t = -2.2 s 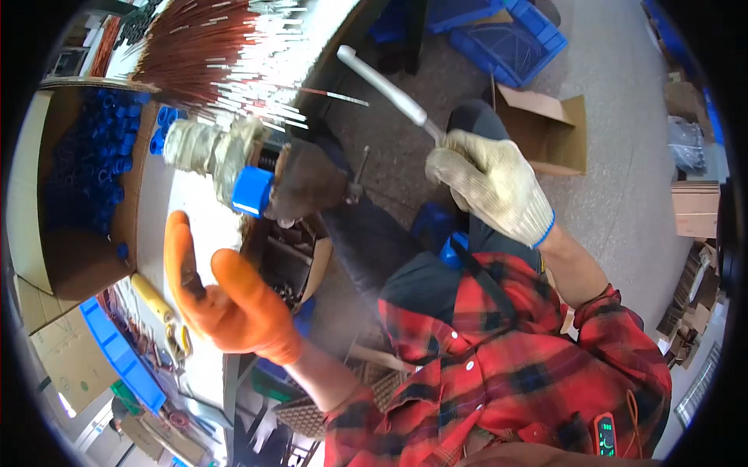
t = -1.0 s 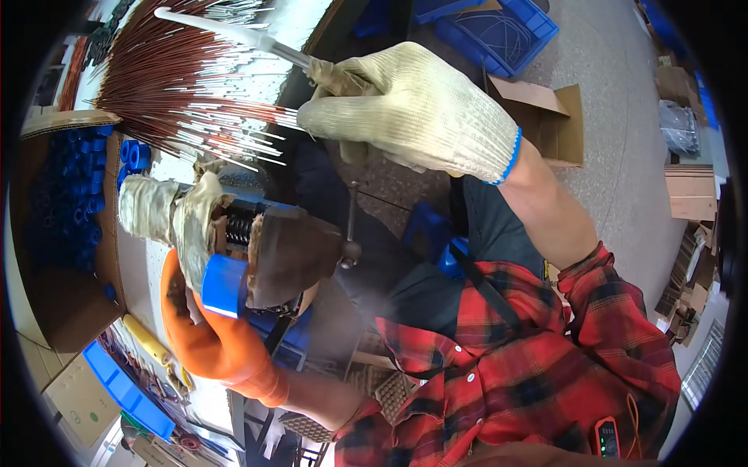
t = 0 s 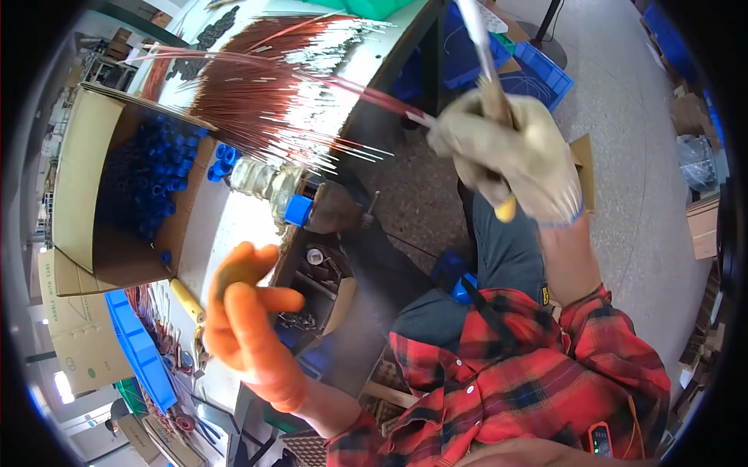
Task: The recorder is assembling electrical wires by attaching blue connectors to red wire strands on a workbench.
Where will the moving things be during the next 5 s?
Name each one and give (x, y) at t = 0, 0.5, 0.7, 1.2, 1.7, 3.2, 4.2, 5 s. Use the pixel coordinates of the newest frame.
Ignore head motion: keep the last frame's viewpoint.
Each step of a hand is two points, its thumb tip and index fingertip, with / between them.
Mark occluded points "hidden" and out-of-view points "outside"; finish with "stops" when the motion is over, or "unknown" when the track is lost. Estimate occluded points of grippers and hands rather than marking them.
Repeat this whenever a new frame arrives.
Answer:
white hook tool with yellow handle: (486, 64) (552, 210) (673, 295) (491, 214) (376, 248) (294, 197) (303, 207) (215, 174)
small bunch of red copper wires: (321, 79) (335, 307) (386, 297) (371, 268) (356, 264) hidden hidden hidden
left hand: (228, 286)/(242, 246) (235, 312)/(241, 278) (332, 277)/(350, 257) (399, 264)/(414, 249) (312, 245)/(329, 230) (256, 220)/(260, 203) (303, 227)/(297, 234) (314, 215)/(313, 227)
right hand: (441, 128)/(444, 150) (499, 274)/(496, 259) (554, 272)/(553, 253) (489, 277)/(487, 257) (381, 277)/(392, 278) (336, 204)/(341, 182) (323, 234)/(336, 222) (277, 178)/(289, 152)

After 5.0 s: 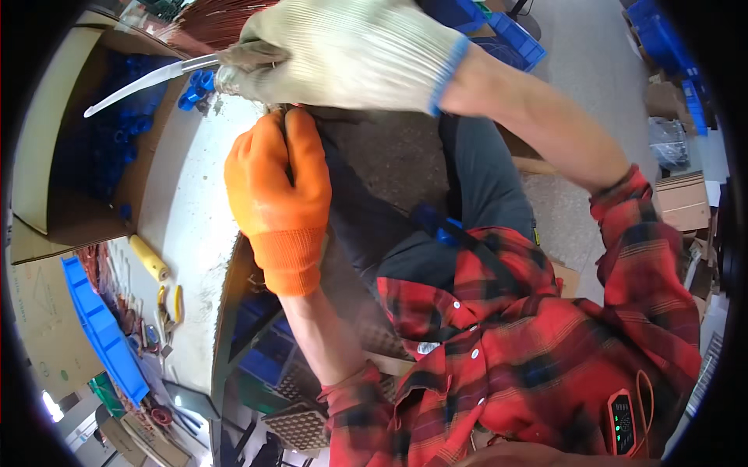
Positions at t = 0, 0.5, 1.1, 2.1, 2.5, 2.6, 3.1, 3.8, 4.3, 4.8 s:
white hook tool with yellow handle: (199, 63) (366, 108) (461, 199) (374, 116) (519, 216) (549, 233) (445, 150) (380, 104) (472, 179) (515, 194)
small bunch of red copper wires: hidden (249, 85) (309, 112) (326, 116) (356, 131) (341, 152) (337, 116) (332, 111) (358, 140) (418, 212)
left hand: (304, 120)/(301, 136) (288, 117)/(281, 137) (272, 125)/(275, 152) (299, 123)/(292, 140) (280, 125)/(279, 144) (274, 126)/(272, 142) (290, 125)/(285, 140) (288, 121)/(283, 130) (294, 124)/(282, 133) (343, 75)/(307, 64)
right hand: (273, 66)/(287, 45) (393, 126)/(413, 115) (492, 220)/(493, 224) (407, 131)/(430, 127) (536, 240)/(531, 244) (560, 246)/(559, 256) (464, 167)/(472, 165) (414, 123)/(430, 106) (497, 187)/(500, 220) (534, 207)/(533, 214)

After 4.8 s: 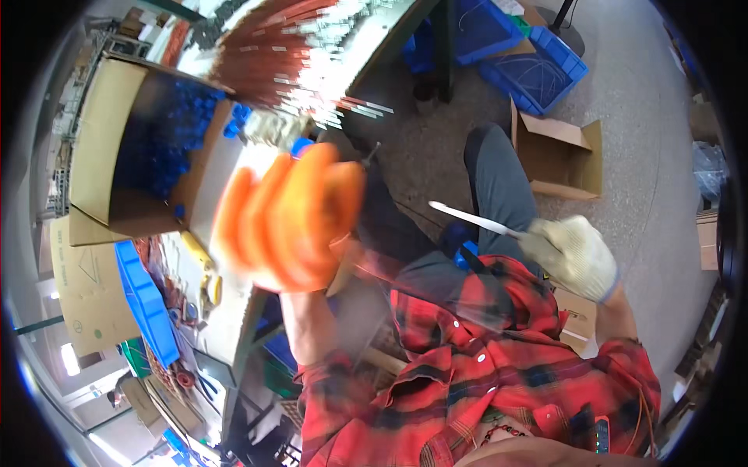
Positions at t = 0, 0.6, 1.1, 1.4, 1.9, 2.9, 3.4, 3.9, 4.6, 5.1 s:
white hook tool with yellow handle: (505, 230) (363, 163) (347, 160) (375, 153) (499, 221) (496, 239) (445, 186) (353, 177) (441, 214) (491, 246)
small bunch of red copper wires: (362, 255) (280, 144) (278, 137) (287, 127) (283, 155) (329, 183) (297, 152) (282, 147) (281, 153) (300, 167)
left hand: (313, 155)/(285, 152) (244, 104)/(255, 91) (246, 108)/(255, 87) (251, 83)/(263, 69) (218, 143)/(229, 132) (236, 167)/(212, 138) (270, 65)/(275, 42) (245, 88)/(263, 84) (220, 114)/(245, 105) (223, 111)/(231, 97)
right hand: (520, 246)/(522, 250) (387, 181)/(407, 171) (365, 181)/(387, 175) (390, 172)/(408, 193) (512, 242)/(516, 247) (515, 241)/(515, 258) (471, 201)/(472, 217) (372, 188)/(388, 199) (460, 227)/(463, 235) (497, 261)/(509, 273)

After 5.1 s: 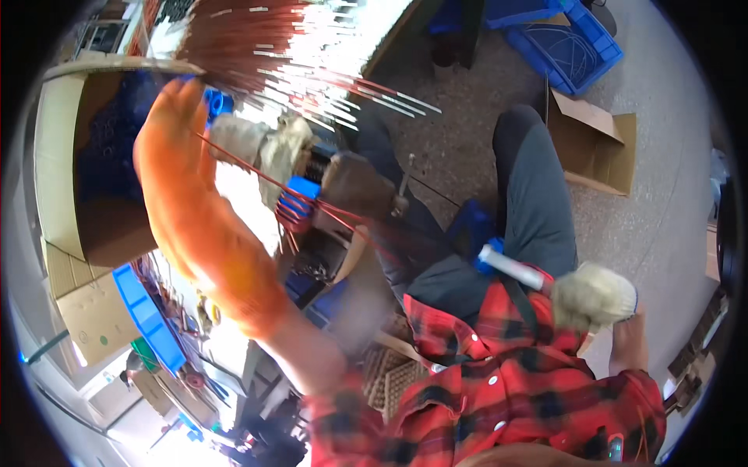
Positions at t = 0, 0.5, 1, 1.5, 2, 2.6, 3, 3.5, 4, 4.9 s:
white hook tool with yellow handle: (535, 279) (408, 254) (520, 227) (446, 220) (479, 236) (290, 112) (507, 129) (473, 149) (460, 147) (459, 175)
blue ring core: (299, 200) (299, 200) (299, 200) (300, 200) (281, 200) (300, 212) (297, 187) (300, 183) (307, 176) (319, 176)
small bunch of red copper wires: (306, 203) (329, 209) (327, 217) (331, 134) (269, 214) (273, 270) (281, 247) (280, 263) (281, 268) (290, 226)
metal vise handle: (404, 182) (404, 182) (404, 182) (404, 182) (404, 182) (408, 186) (412, 189) (419, 156) (408, 179) (408, 198)
left hand: (169, 132)/(187, 95) (195, 155)/(179, 122) (332, 213)/(288, 143) (324, 201)/(290, 147) (290, 208)/(249, 160) (262, 260)/(272, 212) (288, 240)/(261, 194) (298, 229)/(268, 191) (309, 216)/(281, 187) (161, 290)/(193, 243)
right hand: (541, 300)/(550, 313) (462, 296)/(468, 336) (540, 245)/(542, 267) (477, 248)/(477, 250) (488, 268)/(487, 252) (343, 193)/(359, 139) (407, 207)/(404, 172) (411, 204)/(417, 171) (397, 225)/(402, 185) (459, 212)/(463, 194)

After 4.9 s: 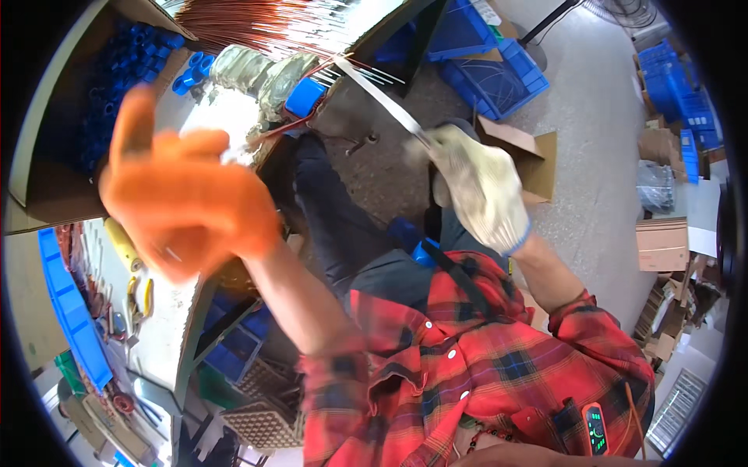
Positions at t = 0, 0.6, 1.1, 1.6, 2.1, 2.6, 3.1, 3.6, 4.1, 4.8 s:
white hook tool with yellow handle: (417, 132) (405, 128) (396, 128) (465, 226) (427, 215) (411, 139) (205, 51) (423, 161) (388, 139) (472, 217)
small bunch of red copper wires: (286, 126) (292, 102) (293, 108) (293, 109) (324, 143) (333, 118) (312, 108) (288, 98) (304, 93) (299, 100)
left hand: (130, 161)/(172, 141) outside outside outside (129, 58)/(170, 17) (254, 156)/(242, 113) (238, 158)/(199, 122) (268, 39)/(266, 17) (262, 26)/outside (205, 48)/outside
right hand: (419, 159)/(418, 153) (428, 176)/(437, 172) (421, 160)/(453, 154) (472, 255)/(466, 263) (460, 229)/(460, 255) (410, 138)/(409, 102) (292, 86)/(295, 65) (436, 182)/(442, 175) (407, 171)/(411, 181) (481, 234)/(487, 259)

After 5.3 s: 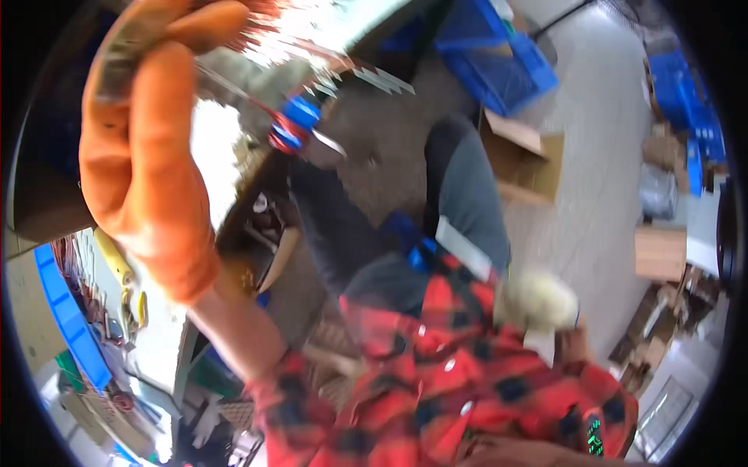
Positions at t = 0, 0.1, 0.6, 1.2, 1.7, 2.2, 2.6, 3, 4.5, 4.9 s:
white hook tool with yellow handle: (484, 270) (492, 226) (386, 176) (340, 177) (417, 221) (393, 186) (362, 207) (418, 240) (483, 87) (408, 222)
small bunch of red copper wires: (285, 126) (269, 144) (287, 127) (273, 148) (284, 146) (274, 142) (280, 140) (293, 135) hidden hidden
blue ring core: hidden hidden hidden hidden hidden hidden hidden hidden (163, 133) (252, 141)
left hand: (152, 73)/(155, 15) (155, 92)/(145, 36) (216, 84)/(204, 43) (504, 235)/(488, 194) (535, 271)/(521, 239) (210, 73)/(222, 50) (287, 177)/(216, 113) (368, 226)/(315, 158) (161, 130)/(153, 115) (253, 169)/(178, 120)
right hand: (502, 243)/(505, 276) (502, 247)/(502, 278) (407, 201)/(406, 222) (380, 269)/(376, 289) (453, 279)/(455, 300) (412, 211)/(416, 205) (394, 225)/(395, 273) (453, 249)/(449, 249) (469, 108)/(452, 123) (427, 227)/(428, 242)

